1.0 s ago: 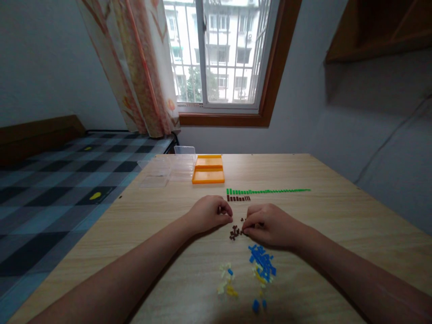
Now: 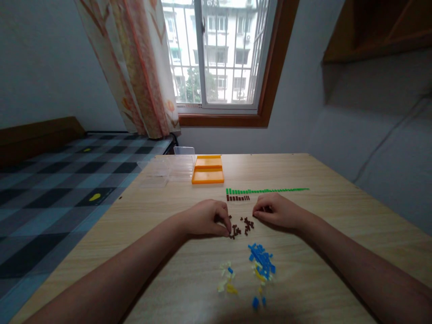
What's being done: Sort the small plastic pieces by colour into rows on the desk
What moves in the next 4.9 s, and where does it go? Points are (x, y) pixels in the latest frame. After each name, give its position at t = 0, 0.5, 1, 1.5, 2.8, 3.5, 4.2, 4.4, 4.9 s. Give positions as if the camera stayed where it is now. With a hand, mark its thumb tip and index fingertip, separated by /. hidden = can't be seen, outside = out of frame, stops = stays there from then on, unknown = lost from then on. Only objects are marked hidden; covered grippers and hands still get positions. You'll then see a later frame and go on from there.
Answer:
small brown plastic piece: (254, 215) (250, 211) (249, 210) (244, 209) (240, 211) stops
left hand: (227, 237)/(231, 235) (224, 218)/(227, 221) (224, 215)/(229, 217) (227, 214)/(231, 217) (229, 217)/(232, 221) (236, 230)/(221, 228) (229, 226)/(218, 223) (225, 225)/(218, 223) (225, 210)/(231, 212)
right hand: (256, 214)/(255, 219) (253, 208)/(249, 212) (252, 210)/(249, 214) (248, 206)/(245, 209) (256, 225)/(251, 224) (251, 221)/(247, 220) (249, 230)/(240, 234) (250, 216)/(244, 220) (250, 213)/(239, 213)

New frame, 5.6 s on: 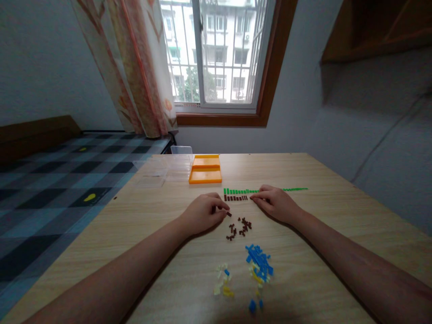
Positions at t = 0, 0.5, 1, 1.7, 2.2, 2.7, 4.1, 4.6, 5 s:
small brown plastic piece: (230, 215) (230, 215) (230, 215) (231, 215) (258, 204) (253, 199) stops
right hand: (254, 199)/(250, 201) (253, 199)/(248, 201) (253, 199)/(249, 201) (242, 218)/(232, 218) (262, 202)/(260, 205) (255, 197)/(253, 201) stops

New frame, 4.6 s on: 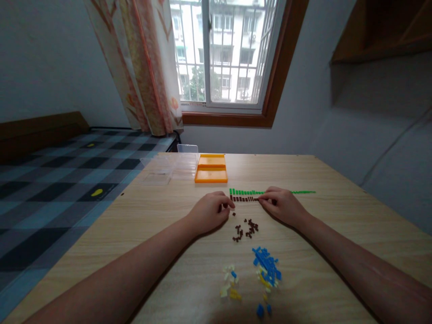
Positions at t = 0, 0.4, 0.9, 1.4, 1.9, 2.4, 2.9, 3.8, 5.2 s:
small brown plastic piece: (234, 214) (234, 214) (237, 214) (263, 206) (261, 200) stops
left hand: (226, 210)/(234, 211) (223, 210)/(231, 214) (225, 211)/(234, 216) (222, 210)/(232, 214) (222, 211)/(232, 216) (222, 211)/(233, 216) (226, 217)/(237, 222) (228, 219)/(242, 224) (237, 235)/(241, 234)
right hand: (261, 200)/(258, 203) (262, 200)/(258, 201) (248, 215)/(237, 214) (267, 204)/(265, 208) (263, 198)/(262, 200) (263, 199)/(261, 200) (258, 214)/(252, 215) (265, 220)/(254, 226) (260, 212)/(256, 212)

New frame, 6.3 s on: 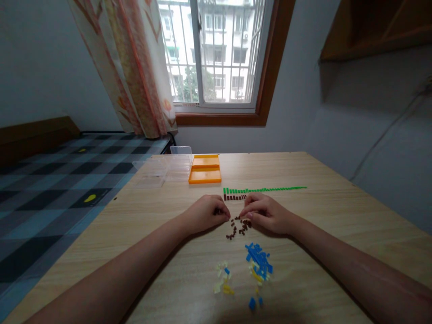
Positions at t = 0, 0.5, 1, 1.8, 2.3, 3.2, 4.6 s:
left hand: (226, 218)/(230, 221) (226, 208)/(229, 208) (226, 210)/(228, 210) (228, 215)/(229, 215) (222, 210)/(230, 211) (227, 216)/(232, 216) (223, 205)/(227, 205)
right hand: (247, 215)/(241, 219) (239, 231)/(228, 226) (262, 191)/(248, 204) (250, 205)/(242, 222) (250, 204)/(242, 218) (253, 200)/(246, 221) (248, 199)/(238, 208)

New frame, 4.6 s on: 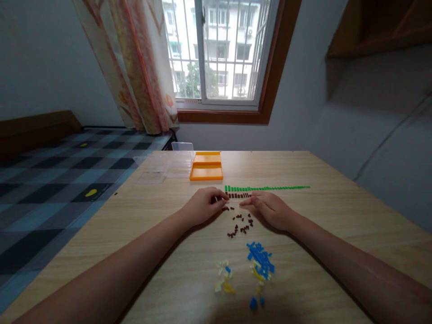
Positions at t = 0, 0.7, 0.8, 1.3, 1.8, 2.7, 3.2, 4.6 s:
small brown plastic piece: (232, 209) (232, 209) (232, 209) (232, 209) (232, 209) (231, 209) (231, 209) (260, 206)
left hand: (224, 203)/(228, 202) (225, 209)/(229, 209) (227, 216)/(228, 216) (232, 235)/(219, 225) (224, 224)/(216, 220) (231, 214)/(238, 214) (217, 201)/(226, 203) (217, 201)/(225, 204)
right hand: (250, 198)/(239, 206) (249, 202)/(240, 210) (248, 205)/(243, 211) (248, 208)/(245, 213) (253, 212)/(246, 215) (250, 216)/(244, 219) (243, 213)/(231, 211) (264, 205)/(262, 208)

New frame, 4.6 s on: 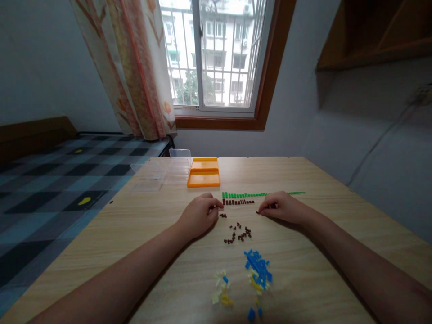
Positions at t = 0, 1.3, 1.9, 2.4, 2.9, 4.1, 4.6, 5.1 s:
small brown plastic piece: (258, 212) (261, 211) (259, 201) (256, 201) (256, 201) (256, 202) (256, 201) hidden
right hand: (262, 212)/(259, 215) (263, 211)/(260, 214) (263, 200)/(258, 201) (260, 201)/(255, 204) (259, 201)/(255, 204) (260, 201)/(255, 205) (259, 201)/(254, 204) (238, 220)/(224, 218)

